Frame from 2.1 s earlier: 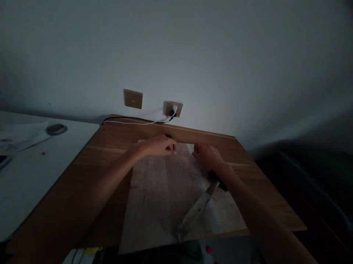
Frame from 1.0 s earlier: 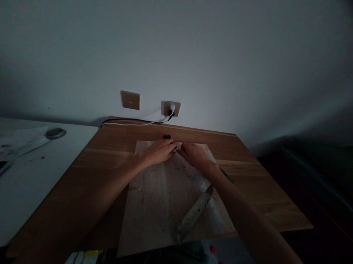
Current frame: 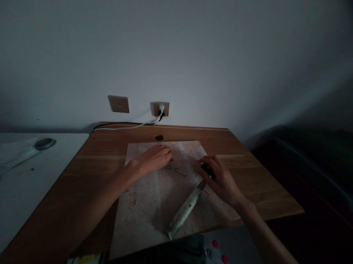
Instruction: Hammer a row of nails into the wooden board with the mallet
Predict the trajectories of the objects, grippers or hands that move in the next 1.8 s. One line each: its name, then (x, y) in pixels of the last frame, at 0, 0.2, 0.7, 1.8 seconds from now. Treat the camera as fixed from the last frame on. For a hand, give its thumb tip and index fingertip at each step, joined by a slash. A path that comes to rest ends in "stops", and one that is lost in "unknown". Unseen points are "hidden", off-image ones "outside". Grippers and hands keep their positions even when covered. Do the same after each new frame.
wooden board: (168, 188) (168, 188) (168, 188) (107, 190)
left hand: (171, 160)/(167, 158) (166, 169)/(163, 164) (136, 220)/(138, 202) (12, 205)/(18, 197)
right hand: (201, 169)/(198, 164) (213, 174)/(211, 167) (221, 194)/(213, 186) (177, 197)/(177, 200)

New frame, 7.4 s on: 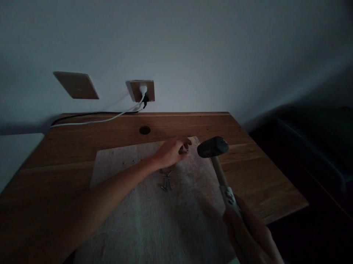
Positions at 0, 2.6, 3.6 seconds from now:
rubber mallet: hidden (217, 186) (209, 182)
left hand: (186, 153)/(191, 147) (177, 152)/(179, 151) (177, 154)/(181, 147)

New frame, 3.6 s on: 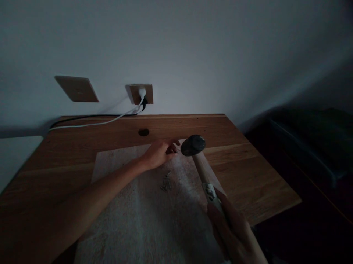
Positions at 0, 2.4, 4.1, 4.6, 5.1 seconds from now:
rubber mallet: (206, 181) (202, 185) hidden (201, 193) (194, 190)
small metal nail: hidden hidden (168, 174) (160, 154) (159, 155)
left hand: (175, 155)/(180, 148) (167, 156)/(172, 151) (161, 173)/(165, 178) (158, 156)/(159, 157) (158, 157)/(161, 153)
right hand: (210, 207)/(209, 188) (205, 212)/(204, 192) unknown

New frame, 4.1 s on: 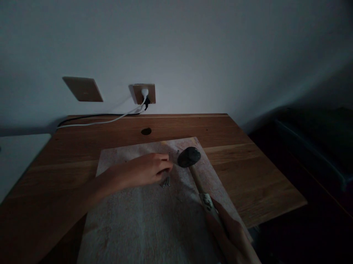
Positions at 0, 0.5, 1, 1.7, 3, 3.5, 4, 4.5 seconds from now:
rubber mallet: hidden (202, 191) (195, 187) (184, 182) (197, 190) (193, 188) (189, 185) (185, 182)
small metal nail: (169, 172) (161, 153) (160, 153) (159, 154) hidden hidden hidden hidden
left hand: (162, 171)/(166, 176) (159, 154)/(161, 155) (159, 156)/(162, 152) (158, 157)/(163, 145) (146, 156)/(150, 155) (149, 156)/(152, 155) (149, 157)/(152, 157) (149, 157)/(153, 154)

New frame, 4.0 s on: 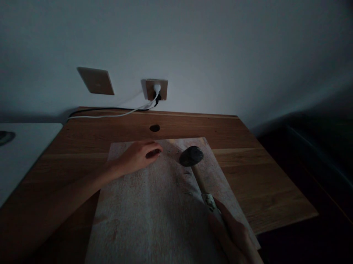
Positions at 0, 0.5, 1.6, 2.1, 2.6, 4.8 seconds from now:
rubber mallet: (198, 185) (194, 182) (214, 192) (217, 194) stops
small metal nail: hidden hidden (171, 165) (169, 164) (152, 154) (151, 154)
left hand: (158, 153)/(161, 153) (158, 154)/(162, 150) (168, 168)/(171, 167) (165, 167)/(170, 170) (152, 155)/(154, 154) (147, 155)/(151, 155)

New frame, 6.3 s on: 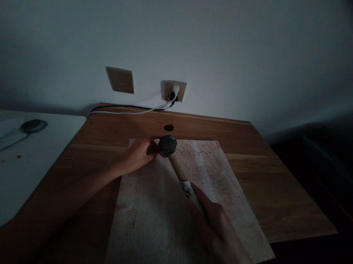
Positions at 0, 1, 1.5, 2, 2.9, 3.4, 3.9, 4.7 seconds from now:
wooden board: (180, 198) (180, 198) (180, 198) (180, 198) (180, 198) (180, 198) (180, 198) (220, 195)
rubber mallet: (184, 181) (224, 195) hidden hidden (174, 184) (187, 192) (202, 202) (202, 202)
small metal nail: hidden (209, 196) (152, 151) (153, 153) (148, 154) (151, 152) (151, 152) hidden
left hand: (156, 152)/(162, 144) (202, 194)/(202, 196) (151, 150)/(154, 151) (153, 153)/(155, 153) (146, 154)/(152, 144) (151, 153)/(153, 146) (146, 151)/(144, 141) (182, 171)/(181, 161)
right hand: (190, 201)/(186, 183) (232, 222)/(226, 200) unknown

